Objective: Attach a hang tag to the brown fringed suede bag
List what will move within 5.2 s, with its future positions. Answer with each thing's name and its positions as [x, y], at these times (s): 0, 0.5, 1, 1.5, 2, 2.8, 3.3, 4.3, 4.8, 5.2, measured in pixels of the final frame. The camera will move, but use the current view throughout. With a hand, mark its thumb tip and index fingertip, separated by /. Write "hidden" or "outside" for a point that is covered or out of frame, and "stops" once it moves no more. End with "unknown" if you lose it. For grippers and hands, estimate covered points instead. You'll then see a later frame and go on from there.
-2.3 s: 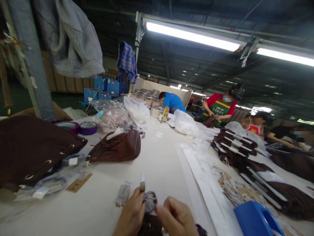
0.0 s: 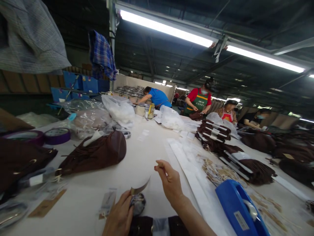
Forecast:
short white paper strip: [140, 187] [174, 161] [240, 173] [139, 206] [138, 202] [138, 203] hidden [139, 209] stops
right hand: [158, 168]/[155, 166] [186, 166]/[182, 164] [234, 184]/[230, 177] [144, 212]/[142, 209] [142, 207]/[142, 206] [144, 210]/[138, 203] [138, 204]/[140, 200] unknown

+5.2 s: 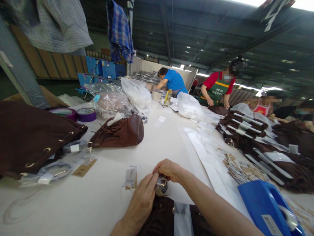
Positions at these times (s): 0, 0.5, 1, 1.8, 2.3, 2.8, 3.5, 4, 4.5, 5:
short white paper strip: [159, 189] [157, 182] [154, 172] [157, 174] [156, 173] [155, 176] [161, 182] [159, 176] [161, 181] [163, 186]
left hand: [151, 186]/[159, 174] [154, 183]/[160, 178] [156, 179]/[159, 180] [160, 181]/[161, 179] [159, 184]/[159, 179] [159, 188]/[158, 177] [159, 187]/[162, 181] [162, 190]/[166, 181] [157, 189]/[157, 187] [160, 192]/[159, 184]

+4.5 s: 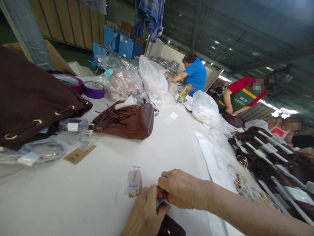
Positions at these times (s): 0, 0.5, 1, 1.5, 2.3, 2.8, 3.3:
coiled strap in clear plastic: [163, 200] [167, 200] [163, 199] [161, 197] [160, 198] [159, 199] [157, 193]
short white paper strip: [167, 196] [168, 202] hidden hidden [162, 195] [162, 194] [160, 191]
left hand: [159, 201]/[161, 199] [162, 206]/[163, 197] [163, 203]/[163, 195] [165, 201]/[164, 195] [165, 202]/[165, 201] [162, 204]/[164, 193] [164, 203]/[160, 189]
right hand: [167, 193]/[162, 193] [169, 193]/[167, 195] [167, 191]/[162, 191] [168, 192]/[163, 194] [171, 203]/[161, 203] [171, 209]/[158, 201] [168, 209]/[160, 202]

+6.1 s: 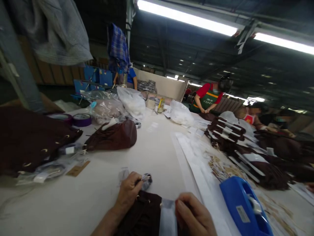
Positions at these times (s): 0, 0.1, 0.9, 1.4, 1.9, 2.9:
left hand: [142, 179]/[143, 183] [143, 180]/[144, 185] [140, 181]/[143, 177] [141, 179]/[145, 177] stops
right hand: [178, 201]/[177, 212] [154, 180]/[155, 189] [143, 176]/[145, 179] [144, 180]/[146, 181] [146, 180]/[148, 178] [148, 179]/[148, 177]

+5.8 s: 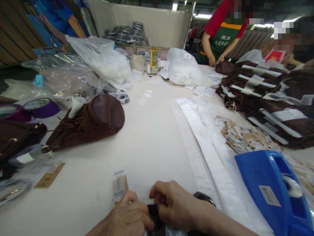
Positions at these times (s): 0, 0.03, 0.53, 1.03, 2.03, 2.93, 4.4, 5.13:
brown fringed suede bag: [159, 226] [160, 227] [164, 228] [166, 228] outside outside outside outside
left hand: [148, 235]/outside [148, 235]/outside outside [153, 229]/outside [129, 210]/[131, 197] outside outside outside
right hand: [164, 209]/[150, 203] [163, 210]/[150, 203] [161, 208]/[150, 199] [162, 205]/[154, 199] outside/[166, 229] outside unknown

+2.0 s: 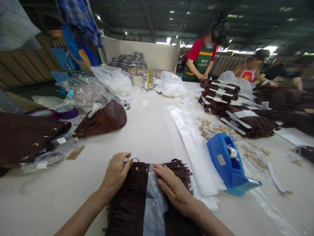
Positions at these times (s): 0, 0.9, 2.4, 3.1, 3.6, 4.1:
brown fringed suede bag: [152, 200] [154, 204] [153, 221] [153, 218] [151, 217] [152, 219]
left hand: [131, 160]/[132, 157] [141, 181]/[151, 170] outside/[132, 220] outside outside outside
right hand: [159, 182]/[152, 171] [167, 189]/[160, 184] outside outside outside outside

